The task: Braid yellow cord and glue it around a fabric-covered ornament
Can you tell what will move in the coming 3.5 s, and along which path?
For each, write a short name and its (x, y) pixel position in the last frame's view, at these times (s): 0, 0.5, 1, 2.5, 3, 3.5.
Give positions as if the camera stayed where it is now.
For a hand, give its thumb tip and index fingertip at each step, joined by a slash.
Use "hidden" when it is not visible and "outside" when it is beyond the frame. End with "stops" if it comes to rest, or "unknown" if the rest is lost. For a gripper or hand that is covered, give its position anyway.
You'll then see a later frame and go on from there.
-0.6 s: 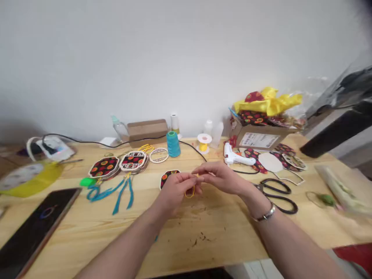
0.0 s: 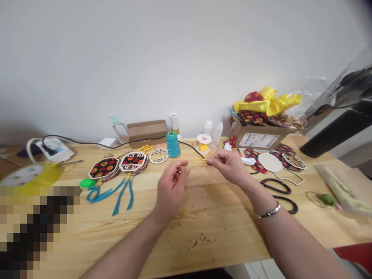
yellow cord: (196, 164) (189, 174) (188, 173) (191, 180) stops
black scissors: (273, 193) (273, 193) (273, 193) (269, 194) (215, 190) (215, 191)
left hand: (189, 171)/(189, 164) (196, 172)/(198, 178) (194, 171)/(193, 173) (193, 170)/(195, 170) (190, 169)/(194, 173) (190, 171)/(193, 170)
right hand: (208, 159)/(211, 164) (196, 177)/(197, 182) (195, 178)/(196, 183) (267, 199)/(266, 195) (221, 173)/(209, 209) (216, 178)/(207, 212)

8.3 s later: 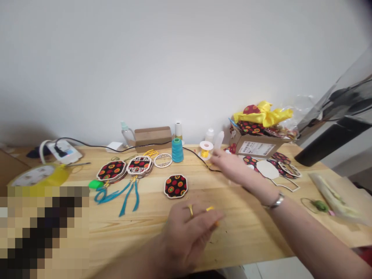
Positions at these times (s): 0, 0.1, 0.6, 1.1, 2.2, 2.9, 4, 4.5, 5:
yellow cord: (212, 212) (208, 202) (213, 184) (216, 173) (195, 188) (186, 191) (195, 194) (198, 190) (198, 188)
octagonal fabric-covered ornament: (176, 186) (176, 186) (176, 186) (177, 185) (175, 176) stops
loose teal tassel: hidden hidden (176, 214) (176, 214) (176, 214) (172, 220) (197, 172) stops
left hand: (210, 225)/(224, 215) (201, 205)/(214, 195) (219, 221)/(230, 214) (180, 194)/(179, 170) (204, 177)/(205, 176) (189, 173)/(190, 176) (202, 182)/(203, 182) (202, 180)/(204, 188) (202, 180)/(204, 184)

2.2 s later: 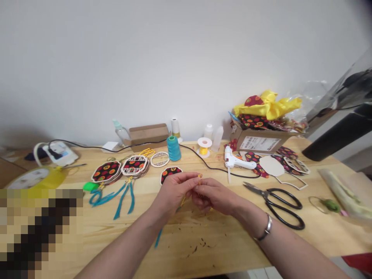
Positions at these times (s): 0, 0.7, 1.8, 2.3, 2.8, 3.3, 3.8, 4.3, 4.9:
yellow cord: (191, 190) (179, 196) (191, 196) (194, 192) (195, 190) stops
loose teal tassel: (160, 234) (167, 224) (194, 172) stops
left hand: (200, 178)/(202, 176) (182, 176)/(183, 179) (198, 183)/(201, 183) (198, 181)/(202, 189) (198, 181)/(201, 184) (198, 181)/(199, 182) (197, 179)/(197, 180) (197, 180)/(198, 181) (197, 183)/(199, 183)
right hand: (192, 188)/(199, 200) (184, 203)/(181, 203) (195, 176)/(198, 179) (199, 173)/(202, 179) (198, 172)/(201, 181) (197, 174)/(199, 178) (198, 176)/(197, 175) stops

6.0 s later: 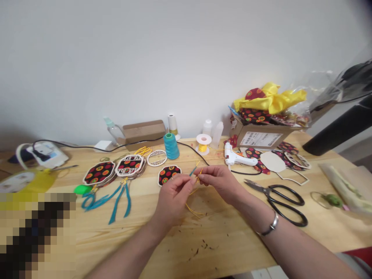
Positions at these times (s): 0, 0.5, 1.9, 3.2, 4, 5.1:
yellow cord: (194, 188) (191, 190) (194, 194) (187, 181) (193, 186) (195, 186)
left hand: (195, 181)/(198, 184) (194, 179)/(191, 168) (195, 182)/(197, 185) (189, 175)/(189, 180) (196, 180)/(197, 184) (196, 181)/(197, 186)
right hand: (198, 178)/(194, 176) (198, 180)/(192, 170) (197, 181)/(195, 161) (200, 174)/(199, 181) (194, 181)/(194, 181) (197, 177)/(200, 181)

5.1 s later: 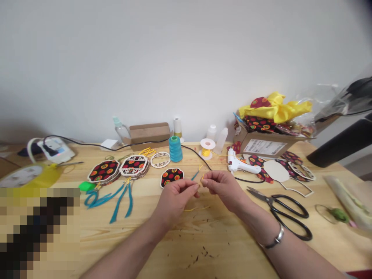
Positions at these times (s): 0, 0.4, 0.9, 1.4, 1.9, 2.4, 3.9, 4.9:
yellow cord: (199, 190) (204, 184) (200, 188) (199, 193) (201, 195) (199, 188) (202, 192) (202, 190)
left hand: (200, 185)/(201, 190) (201, 193)/(204, 194) (201, 187)/(201, 180) (201, 188)/(201, 194) (203, 189)/(201, 195) (197, 183)/(198, 187) (203, 187)/(205, 191) (203, 188)/(206, 192)

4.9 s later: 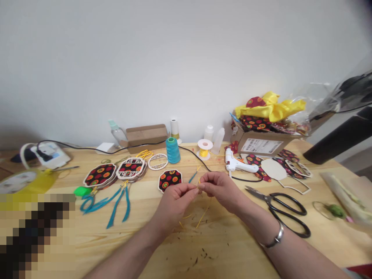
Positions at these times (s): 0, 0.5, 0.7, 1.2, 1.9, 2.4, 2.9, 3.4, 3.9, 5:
yellow cord: (199, 191) (202, 182) (205, 184) (200, 188) (200, 193) (198, 191) (193, 188) (192, 186) (197, 190) (198, 191)
left hand: (200, 189)/(204, 193) (193, 188)/(197, 185) (198, 196)/(206, 196) (198, 190)/(198, 182) (201, 192)/(202, 195) (197, 186)/(198, 190) (193, 181)/(193, 187) (191, 181)/(191, 186) (198, 186)/(200, 188) (198, 186)/(200, 191)
right hand: (198, 186)/(201, 189) (206, 175)/(206, 180) (205, 173)/(207, 179) (199, 184)/(202, 188) (198, 189)/(202, 192) (199, 184)/(200, 190) (195, 190)/(197, 200) (194, 203)/(197, 211) (195, 182)/(199, 187) (196, 185)/(202, 188)

